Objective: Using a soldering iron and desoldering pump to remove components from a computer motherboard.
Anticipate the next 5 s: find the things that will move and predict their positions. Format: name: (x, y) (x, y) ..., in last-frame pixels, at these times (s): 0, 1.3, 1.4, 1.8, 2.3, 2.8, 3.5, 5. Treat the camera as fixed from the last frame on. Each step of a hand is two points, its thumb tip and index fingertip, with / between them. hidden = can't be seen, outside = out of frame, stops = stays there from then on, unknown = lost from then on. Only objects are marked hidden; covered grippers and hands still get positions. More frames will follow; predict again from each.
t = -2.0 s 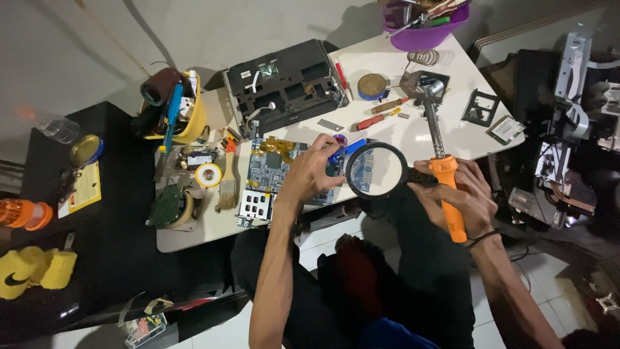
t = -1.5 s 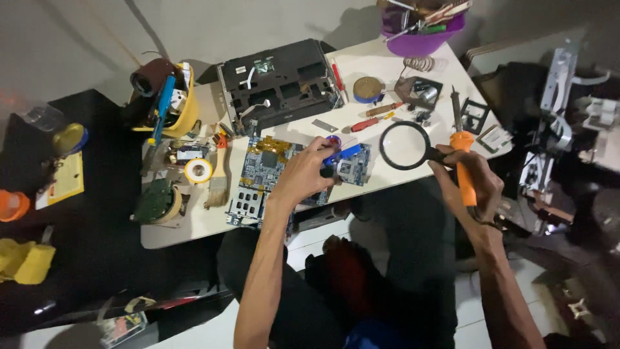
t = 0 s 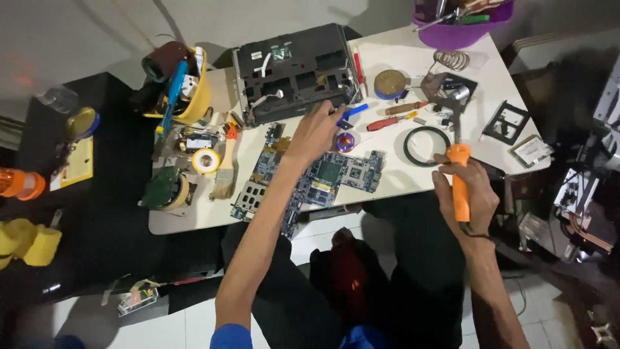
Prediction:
orange soldering iron: (458, 157) (456, 120) (459, 121) (468, 124) (460, 151) (448, 147) (403, 141) (431, 159)
small purple solder wire spool: (345, 142) hidden hidden (348, 150) (343, 150) (343, 152) (354, 153) (345, 154)
left hand: (336, 130)/(343, 111) (346, 136)/(350, 146) (348, 139)/(352, 147) (354, 150)/(356, 158) (358, 150)/(356, 157) (355, 155)/(356, 160) (372, 155)/(372, 160) (359, 156)/(360, 157)
right hand: (434, 171)/(441, 170) (478, 117)/(460, 107) (482, 119)/(461, 108) (494, 123)/(470, 114) (481, 147)/(471, 147) (451, 154)/(450, 141) (383, 146)/(398, 153) (433, 154)/(439, 152)

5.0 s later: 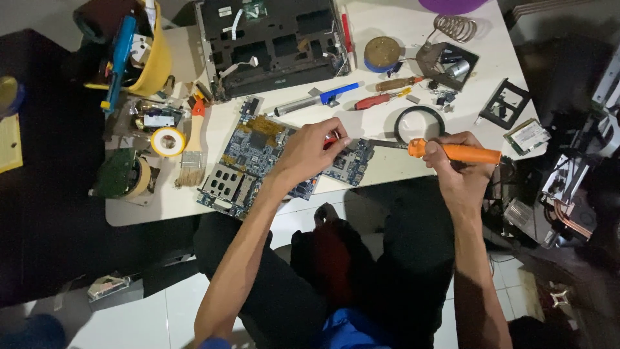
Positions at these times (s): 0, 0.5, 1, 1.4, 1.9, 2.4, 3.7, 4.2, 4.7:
orange soldering iron: (424, 148) (418, 167) (414, 164) (414, 164) (414, 164) (413, 164) (413, 163) (413, 163) (418, 160)
right hand: (428, 143)/(434, 141) (418, 162)/(426, 157) (414, 162)/(423, 159) (416, 161)/(425, 158) (417, 161)/(426, 159) (416, 161)/(426, 159) (418, 159)/(428, 157) (417, 162)/(427, 158) (425, 158)/(432, 154)

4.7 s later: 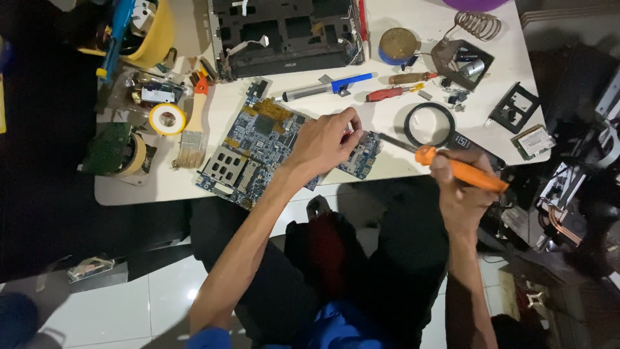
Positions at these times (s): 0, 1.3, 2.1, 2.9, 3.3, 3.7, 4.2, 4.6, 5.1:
orange soldering iron: (430, 157) (413, 83) (405, 81) (396, 77) (388, 75) (382, 76) (438, 94) (444, 90) (411, 81)
small purple solder wire spool: (347, 129) hidden hidden hidden hidden hidden (324, 124) (331, 126) (324, 126)
left hand: (358, 135)/(359, 131) (318, 128)/(314, 135) (320, 129)/(315, 134) (319, 128)/(314, 135) (319, 129)/(314, 136) (319, 129)/(315, 135) (331, 130)/(332, 122) (340, 129)/(341, 133) (339, 131)/(339, 128)
right hand: (437, 155)/(445, 151) (420, 51)/(420, 76) (407, 49)/(420, 78) (397, 47)/(404, 68) (382, 42)/(391, 61) (371, 44)/(385, 66) (463, 94)/(451, 94) (451, 87)/(449, 84) (414, 57)/(422, 78)

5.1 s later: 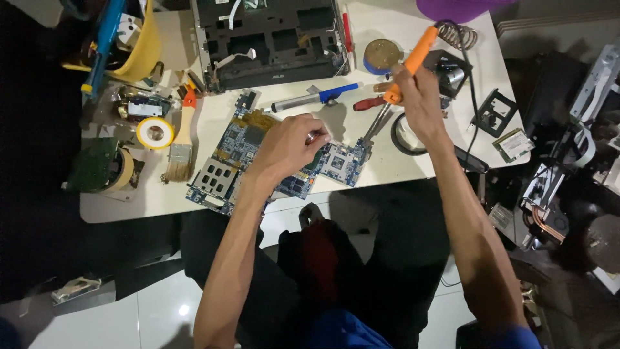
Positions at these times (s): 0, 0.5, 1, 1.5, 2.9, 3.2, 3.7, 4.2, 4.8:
orange soldering iron: (395, 91) (386, 88) (385, 90) (384, 89) (383, 89) (380, 90) (420, 144) (411, 178) (434, 140)
small purple solder wire spool: (313, 137) (312, 137) (313, 137) (313, 137) (313, 137) (313, 137) (320, 139) (330, 140) (345, 150)
left hand: (327, 141)/(328, 138) (328, 140)/(327, 138) (328, 140)/(326, 141) (327, 140)/(327, 141) (328, 139)/(326, 143) (329, 141)/(327, 139) (329, 145)/(333, 141) (346, 141)/(349, 142) (371, 151)/(376, 152)
right hand: (397, 68)/(405, 88) (388, 64)/(375, 68) (383, 64)/(383, 77) (383, 64)/(371, 64) (380, 66)/(380, 79) (378, 66)/(379, 79) (421, 146)/(425, 138) (411, 181)/(417, 172) (396, 168)/(422, 152)

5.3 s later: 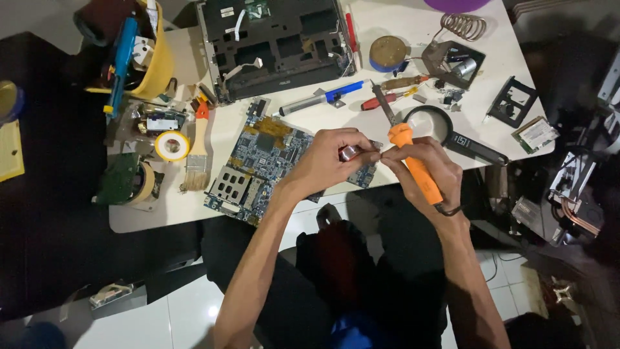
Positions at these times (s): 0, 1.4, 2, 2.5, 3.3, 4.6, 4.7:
orange soldering iron: (403, 139) (428, 169) (423, 168) stops
small purple solder wire spool: (349, 152) (339, 144) (340, 145) stops
left hand: (375, 158)/(378, 156) (355, 147)/(356, 145) stops
right hand: (384, 160)/(390, 153) (428, 168)/(432, 161) (422, 166)/(428, 161) stops

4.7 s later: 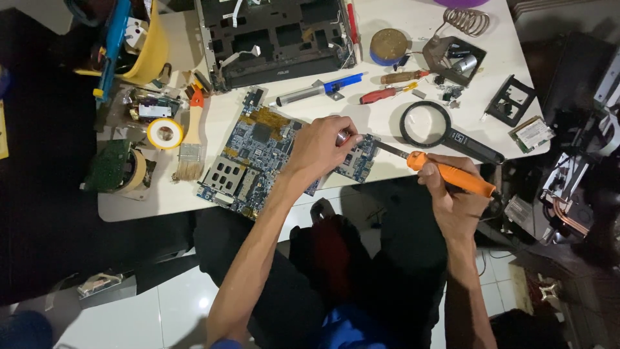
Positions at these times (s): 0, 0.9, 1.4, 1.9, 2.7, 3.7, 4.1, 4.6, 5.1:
blue and silver desoldering pump: (320, 89) (320, 89) (320, 89) (320, 89) (320, 89) (320, 89) (322, 89) (316, 86) (295, 36)
small purple solder wire spool: (343, 137) (344, 137) (344, 137) (344, 137) (345, 138) (337, 114) stops
left hand: (355, 140)/(358, 138) (357, 139)/(358, 137) (357, 140)/(358, 137) (357, 140)/(358, 137) (357, 140)/(359, 137) (344, 122)/(344, 96) (349, 124)/(345, 95) (316, 103)/(316, 84) (301, 58)/(295, 40)
right hand: (423, 160)/(427, 154) (423, 161)/(427, 153) (422, 162)/(428, 157) (420, 161)/(427, 155) (422, 158)/(425, 156) (423, 160)/(428, 156) (422, 161)/(428, 155) (428, 159)/(431, 153) (439, 171)/(438, 164)

